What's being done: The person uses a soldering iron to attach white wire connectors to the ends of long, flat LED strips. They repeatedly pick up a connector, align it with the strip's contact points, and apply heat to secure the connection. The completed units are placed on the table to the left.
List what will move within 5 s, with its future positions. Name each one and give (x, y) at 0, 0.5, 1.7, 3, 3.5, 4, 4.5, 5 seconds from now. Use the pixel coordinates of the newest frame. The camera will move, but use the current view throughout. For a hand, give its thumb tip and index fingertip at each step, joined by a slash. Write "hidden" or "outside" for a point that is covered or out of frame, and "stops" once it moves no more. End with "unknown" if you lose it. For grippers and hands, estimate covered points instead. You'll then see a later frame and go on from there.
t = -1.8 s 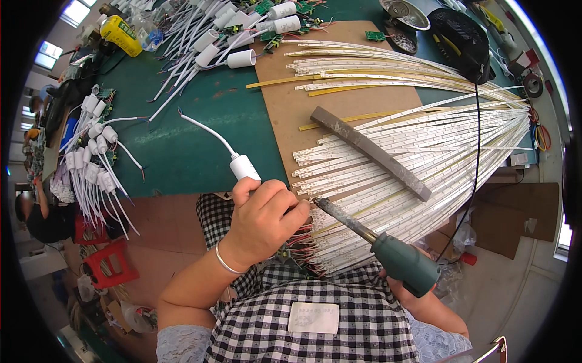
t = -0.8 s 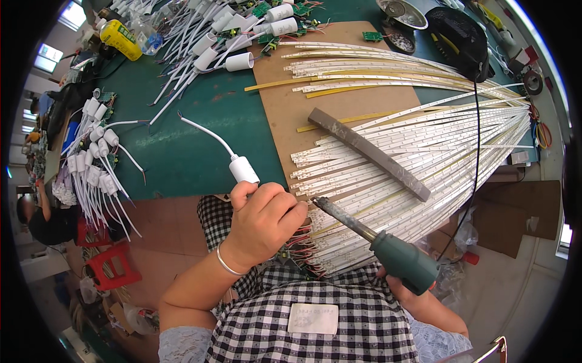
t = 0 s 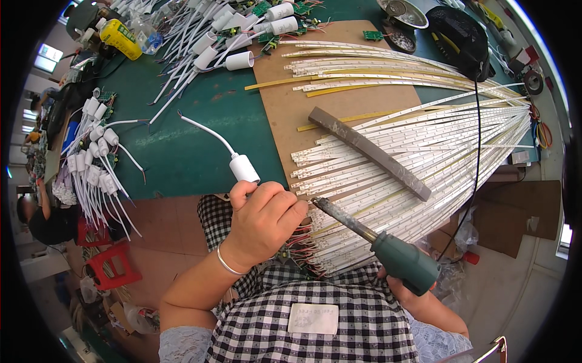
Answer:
green soldering gun: (393, 253) (393, 252) (401, 252) (400, 256) (390, 254) (405, 254) (410, 251) (413, 251)
right hand: (380, 280)/(379, 262) (380, 279)/(379, 264) (389, 277)/(390, 252) (388, 274)/(388, 254) (385, 272)/(382, 254) (390, 274)/(394, 247) (394, 269)/(391, 259) (401, 269)/(398, 252)

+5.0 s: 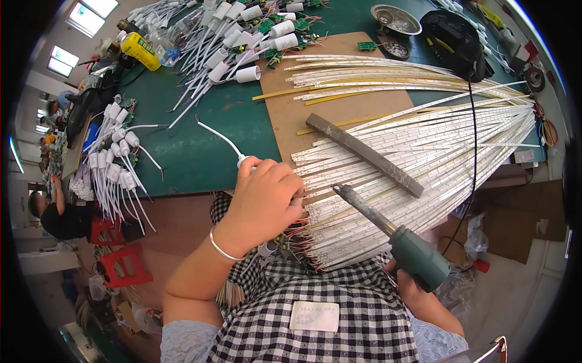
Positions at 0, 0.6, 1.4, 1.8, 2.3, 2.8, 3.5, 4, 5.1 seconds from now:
green soldering gun: (409, 248) (395, 247) (395, 243) (400, 242) (401, 243) (410, 237) (424, 232) (423, 232) (411, 253)
white connector with cable: (246, 164) (247, 170) hidden hidden (247, 170) (245, 201) (251, 201) (251, 201) hidden
white connector with cable: (248, 74) (248, 74) (248, 74) (248, 74) (248, 74) (248, 74) (220, 79) (210, 128) (241, 178)
left hand: (294, 197)/(291, 193) (294, 208)/(301, 203) unknown
right hand: (397, 266)/(394, 250) (382, 272)/(381, 258) (382, 269)/(382, 249) (383, 265)/(382, 252) (385, 265)/(383, 250) (397, 261)/(397, 233) (408, 257)/(407, 231) (408, 258)/(407, 228) (398, 274)/(396, 251)

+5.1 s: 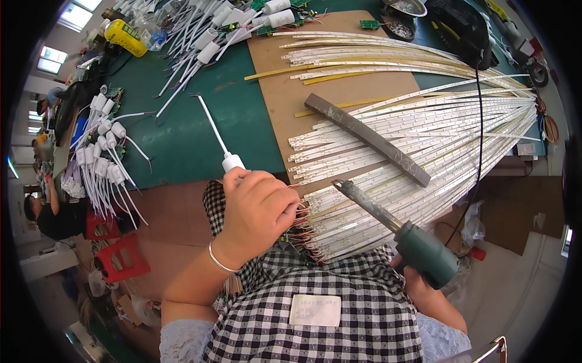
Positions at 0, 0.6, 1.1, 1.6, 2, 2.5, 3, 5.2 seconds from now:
green soldering gun: (415, 243) (410, 243) (420, 208) (392, 167) (373, 151) (370, 154) (370, 155) (392, 152)
white connector with cable: (234, 166) (233, 177) (237, 179) (239, 178) (232, 175) (233, 176) (234, 175) (239, 176)
left hand: (288, 203)/(292, 199) (290, 207)/(293, 206) (296, 209)/(298, 207) (299, 210)/(303, 204) (295, 195)/(300, 190) (297, 199)/(301, 194) (294, 199)/(300, 194) (301, 202)/(301, 194)
right hand: (402, 265)/(400, 241) (395, 267)/(393, 246) (406, 246)/(395, 205) (390, 213)/(367, 177) (367, 191)/(346, 164) (359, 199)/(346, 169) (356, 199)/(345, 169) (381, 190)/(377, 143)

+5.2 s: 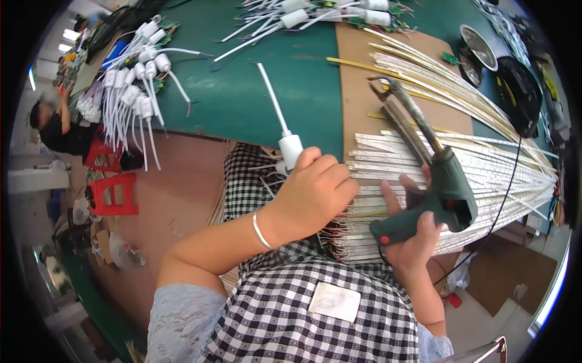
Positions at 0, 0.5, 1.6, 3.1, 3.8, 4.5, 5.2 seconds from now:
green soldering gun: (446, 183) (435, 184) (430, 183) (426, 264) (411, 263) (421, 263) (426, 260)
right hand: (430, 213)/(432, 170) (415, 217)/(417, 177) (410, 217)/(412, 178) (407, 279)/(408, 266) (393, 284)/(397, 269) (405, 280)/(405, 263) (409, 285)/(411, 256)

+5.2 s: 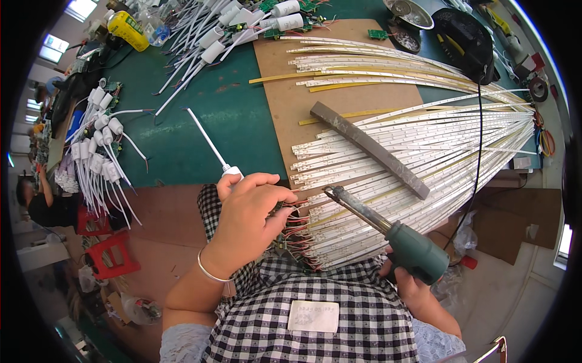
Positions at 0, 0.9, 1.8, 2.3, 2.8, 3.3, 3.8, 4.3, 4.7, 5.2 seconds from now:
green soldering gun: (407, 244) (400, 249) (390, 252) (402, 252) (408, 246) (407, 247) (410, 244) (414, 242) (400, 246) (394, 248)
left hand: (289, 212)/(290, 203) (296, 202)/(296, 204) (295, 202)/(298, 203) (296, 203)/(297, 204) (295, 202)/(298, 203) (295, 202)/(297, 202) (277, 195)/(261, 184) (276, 201)/(273, 194) (289, 208)/(299, 199) (292, 210)/(301, 199)
right hand: (395, 274)/(391, 244) (390, 272)/(389, 247) (379, 277)/(378, 259) (387, 271)/(383, 253) (394, 268)/(391, 247) (392, 269)/(390, 249) (396, 270)/(394, 239) (399, 270)/(395, 238) (385, 271)/(381, 258) (381, 276)/(377, 265)

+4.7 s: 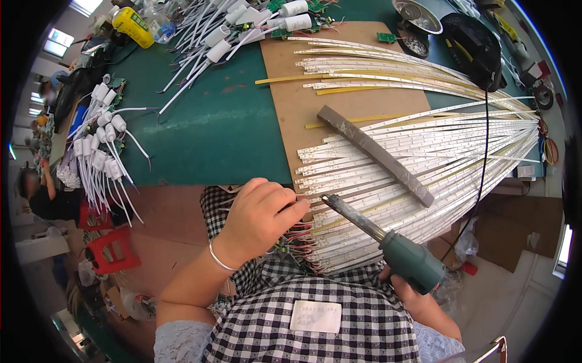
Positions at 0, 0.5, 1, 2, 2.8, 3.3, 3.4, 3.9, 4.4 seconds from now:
green soldering gun: (403, 252) (397, 254) (413, 250) (429, 242) (425, 247) (449, 239) (445, 235) (354, 232) (366, 210)
white connector with cable: (217, 35) (217, 35) (217, 35) (216, 26) (217, 118) (219, 146) (226, 188) (269, 239) (270, 243)
left hand: (293, 212)/(303, 204) (296, 214)/(306, 204) (296, 214)/(305, 204) (245, 23)/(244, 15) (267, 140)/(286, 123) (267, 159)/(269, 155) (284, 208)/(288, 204) (325, 259)/(324, 255) (326, 259)/(323, 255)
right hand: (386, 277)/(383, 264) (383, 282)/(379, 271) (396, 280)/(396, 243) (411, 267)/(410, 240) (408, 276)/(408, 241) (427, 270)/(419, 242) (408, 265)/(410, 239) (335, 260)/(342, 235) (339, 253)/(343, 233)

